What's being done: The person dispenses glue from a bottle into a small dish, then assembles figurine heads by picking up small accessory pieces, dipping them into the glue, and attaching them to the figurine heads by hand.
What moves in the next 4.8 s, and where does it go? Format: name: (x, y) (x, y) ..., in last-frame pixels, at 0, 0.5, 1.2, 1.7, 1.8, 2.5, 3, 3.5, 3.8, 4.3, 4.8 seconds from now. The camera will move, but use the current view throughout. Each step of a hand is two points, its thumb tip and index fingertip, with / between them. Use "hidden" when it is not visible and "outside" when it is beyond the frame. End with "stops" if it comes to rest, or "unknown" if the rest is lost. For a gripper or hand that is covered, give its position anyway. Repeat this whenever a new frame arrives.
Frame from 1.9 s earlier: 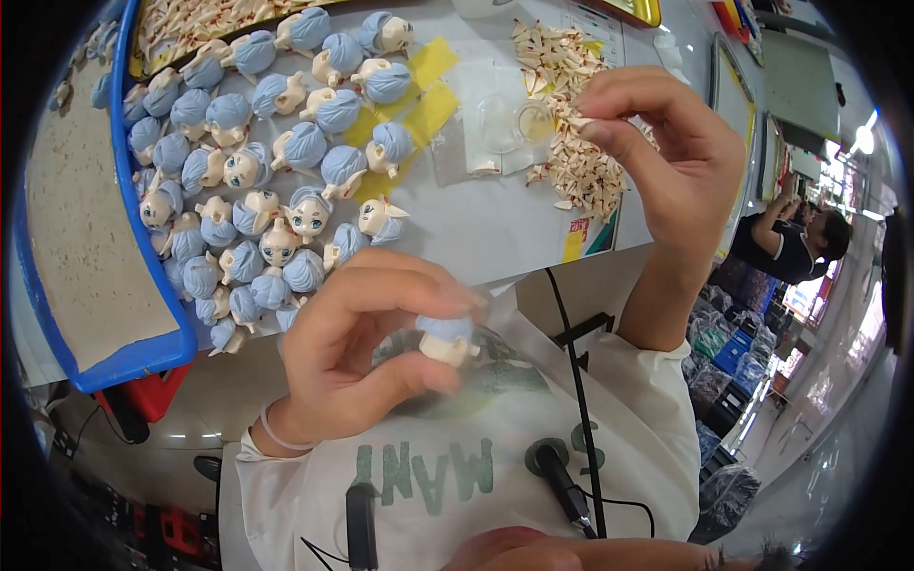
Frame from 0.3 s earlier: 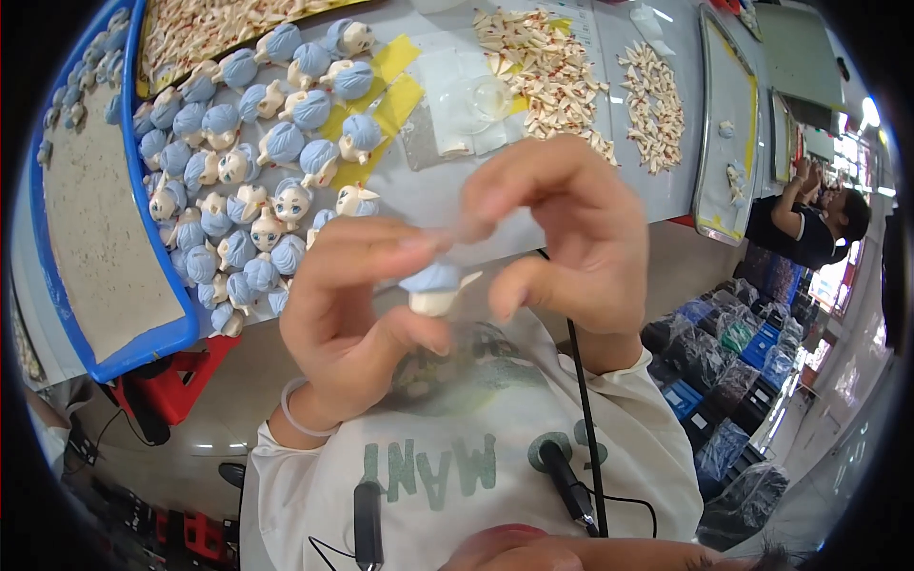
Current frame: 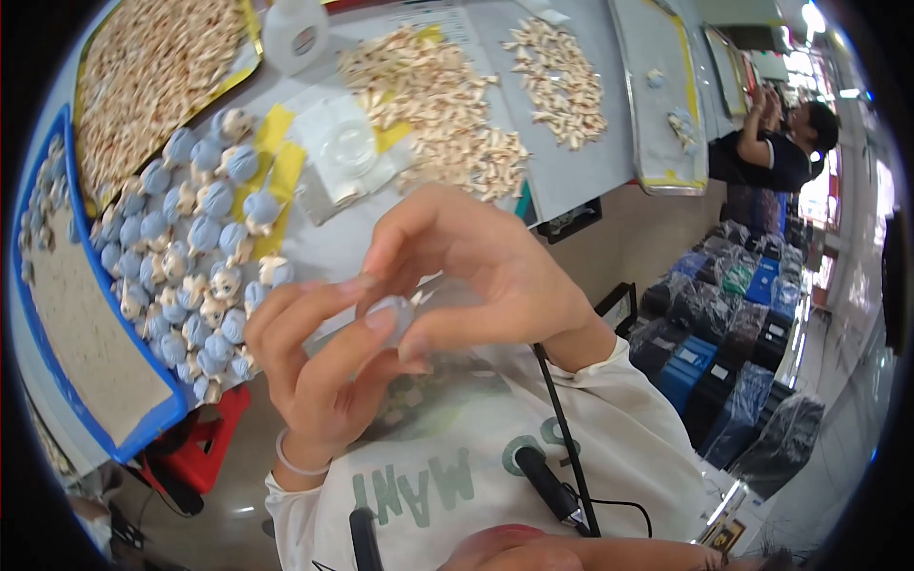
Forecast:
blue-haired figurine head: (388, 320) (678, 131) hidden hidden hidden hidden hidden hidden hidden hidden hidden
blue-haired figurine head: hidden hidden (120, 293) (239, 366) (250, 370) (254, 361) (248, 346) (293, 348) (311, 354) (304, 352) (662, 118)
small cream ear piece: hidden hidden hidden hidden (533, 62) (382, 124) (344, 146) (328, 340) (334, 343) (326, 348) hidden
left hand: (415, 357)/(379, 325) (99, 301)/(82, 270) (128, 310)/(109, 285) (274, 391)/(218, 347) (285, 406)/(234, 355) (274, 412)/(236, 340) (250, 390)/(236, 307) (317, 403)/(270, 316) (343, 404)/(288, 330) (309, 395)/(281, 308) (227, 444)/(209, 441)
right hand: (419, 346)/(388, 252) (672, 132)/(676, 114) (569, 87)/(564, 67) (524, 73)/(521, 63) (543, 74)/(539, 63) (411, 112)/(395, 99) (366, 149)/(356, 128) (331, 346)/(336, 311) (339, 348)/(345, 323) (346, 366)/(340, 274) (649, 126)/(653, 104)

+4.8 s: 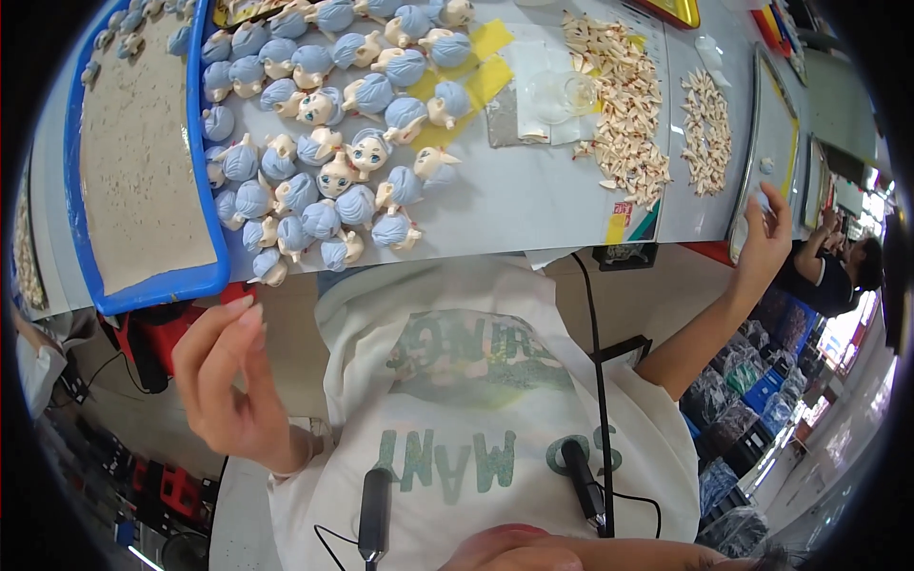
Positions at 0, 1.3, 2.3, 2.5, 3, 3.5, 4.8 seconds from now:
blue-haired figurine head: (270, 266) (402, 264) (409, 289) (417, 275) (410, 262) (448, 258) (490, 290)
small cream ear piece: hidden (672, 132) (646, 104) (603, 96) (574, 98) (522, 264) (517, 295)
left hand: (268, 330)/(251, 319) (410, 323)/(365, 229) (442, 327)/(409, 252) (432, 327)/(415, 242) (417, 326)/(409, 225) (454, 336)/(439, 218) (497, 357)/(490, 240)
right hand: (751, 204)/(760, 188) (680, 144)/(687, 132) (660, 107)/(667, 93) (623, 92)/(625, 81) (593, 95)/(593, 78) (527, 276)/(553, 235) (526, 292)/(539, 260)

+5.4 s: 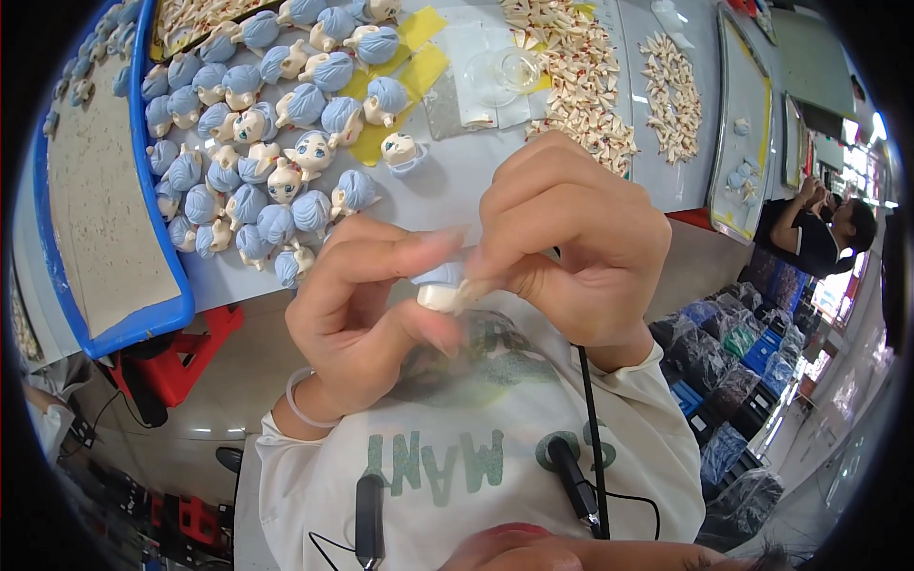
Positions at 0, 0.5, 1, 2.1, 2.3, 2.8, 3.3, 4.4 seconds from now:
blue-haired figurine head: (441, 285) (502, 289) (754, 179) hidden hidden hidden hidden hidden
blue-haired figurine head: (293, 264) (293, 264) (293, 264) (342, 311) (348, 287) (350, 306) (366, 274) (485, 283)
small cream ear piece: (466, 287) (533, 284) hidden hidden hidden hidden hidden hidden
small cream ear piece: hidden hidden hidden (648, 172) (640, 160) (542, 68) (530, 102) (501, 279)
left hand: (463, 346)/(430, 242) (497, 326)/(499, 288) (299, 304)/(307, 270) (355, 375)/(323, 301) (362, 353)/(321, 274) (346, 382)/(336, 279) (366, 340)/(351, 220) (481, 333)/(470, 284)
right hand: (478, 278)/(488, 264) (531, 323)/(507, 214) (742, 180)/(753, 168) (646, 175)/(659, 151) (642, 158)/(649, 134) (565, 66)/(568, 52) (545, 107)/(555, 82) (491, 340)/(494, 209)

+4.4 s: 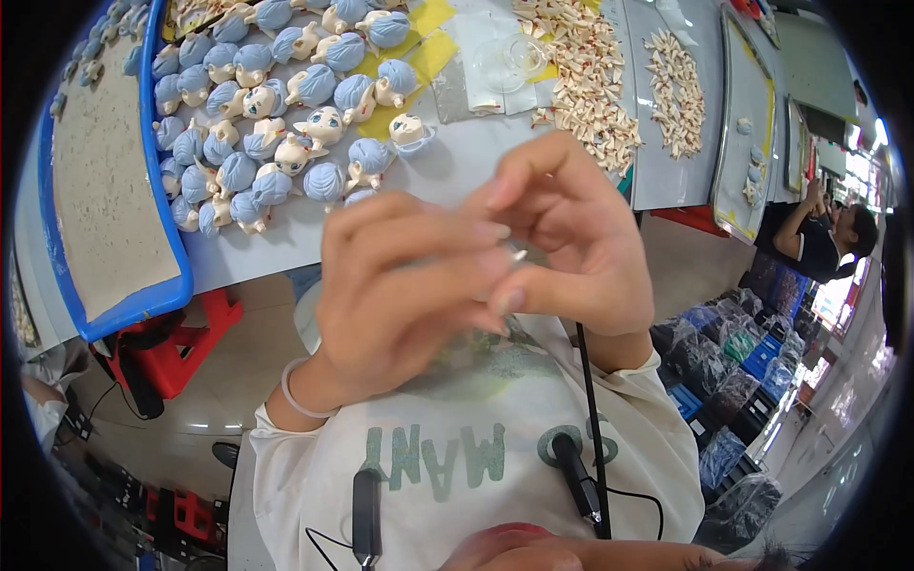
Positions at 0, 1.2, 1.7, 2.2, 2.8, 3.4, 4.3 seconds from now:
blue-haired figurine head: hidden (377, 247) (393, 252) (387, 259) (370, 240) (412, 220) (462, 258)
small cream ear piece: hidden (611, 131) (645, 121) (645, 136) (538, 54) (501, 221) (499, 261)
left hand: (494, 314)/(485, 259) (416, 270)/(369, 225) (429, 288)/(389, 227) (406, 315)/(378, 227) (361, 311)/(344, 203) (405, 298)/(397, 178) (466, 316)/(448, 223)
right hand: (508, 315)/(510, 186) (627, 136)/(629, 126) (660, 127)/(665, 120) (650, 148)/(651, 127) (539, 43)/(544, 24) (508, 239)/(534, 187) (493, 318)/(515, 175)

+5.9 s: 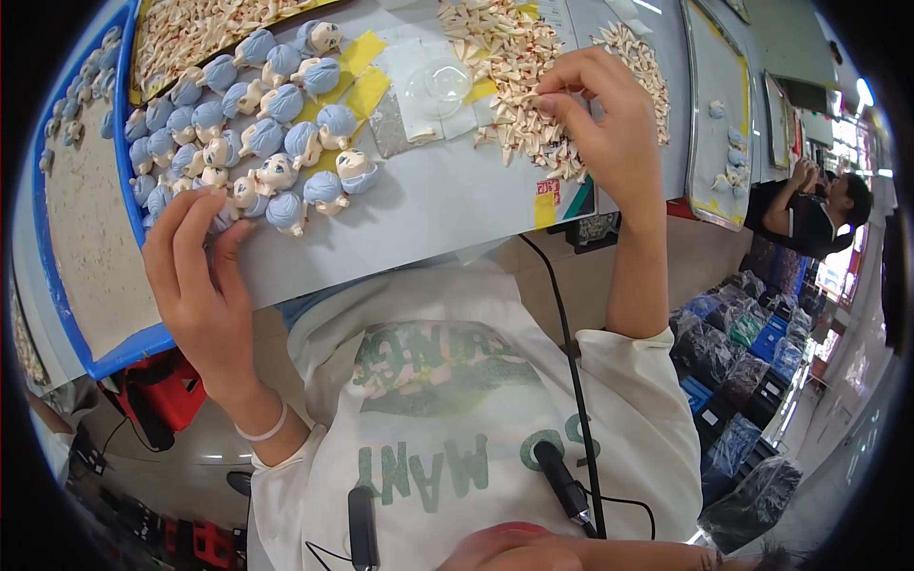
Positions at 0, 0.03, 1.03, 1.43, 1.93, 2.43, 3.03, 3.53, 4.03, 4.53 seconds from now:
blue-haired figurine head: (220, 214) (218, 216) (296, 253) (298, 275) (296, 278) (324, 265) (365, 282) (365, 292) (452, 286) (730, 165)
small cream ear piece: (533, 97) (533, 96) (563, 111) (535, 68) (443, 78) (406, 247) (398, 270) (402, 291) (474, 281) hidden
left hand: (225, 223)/(215, 195) (224, 223)/(211, 195) (323, 302)/(303, 233) (313, 344)/(298, 259) (321, 344)/(316, 260) (352, 330)/(331, 234) (402, 320)/(357, 251) (394, 344)/(363, 251) (451, 322)/(438, 298) (296, 269)/(303, 233)
right hand: (551, 100)/(554, 89) (556, 97)/(558, 87) (600, 98)/(590, 76) (547, 70)/(547, 51) (464, 61)/(469, 44) (426, 220)/(430, 186) (416, 268)/(407, 251) (411, 287)/(420, 254) (464, 338)/(432, 226) (722, 156)/(728, 144)

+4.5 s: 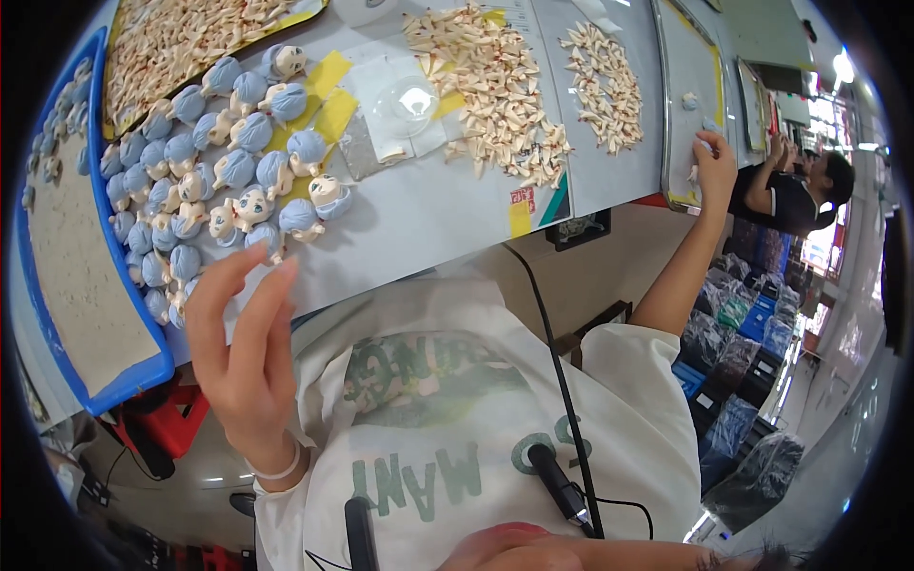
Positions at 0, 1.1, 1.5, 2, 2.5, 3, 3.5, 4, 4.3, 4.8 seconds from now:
blue-haired figurine head: (264, 243) (262, 314) (267, 315) (272, 316) (283, 325) (301, 313) (268, 311) (302, 314) (336, 346) (352, 345)
small cream ear piece: hidden hidden hidden (447, 159) (510, 112) (474, 60) (409, 85) (363, 305) (373, 338) (387, 333)
left hand: (277, 300)/(279, 266) (296, 330)/(244, 302) (300, 330)/(263, 301) (302, 328)/(269, 303) (303, 364)/(279, 299) (347, 371)/(305, 314) (318, 364)/(281, 295) (339, 371)/(299, 284) (371, 379)/(325, 310) (377, 384)/(341, 305)
right hand: (695, 143)/(700, 131) (505, 141)/(515, 136) (487, 148)/(496, 140) (476, 161)/(470, 149) (535, 122)/(521, 108) (485, 63)/(486, 43) (424, 81)/(432, 58) (365, 327)/(380, 276) (373, 343)/(384, 315) (390, 345)/(404, 294)

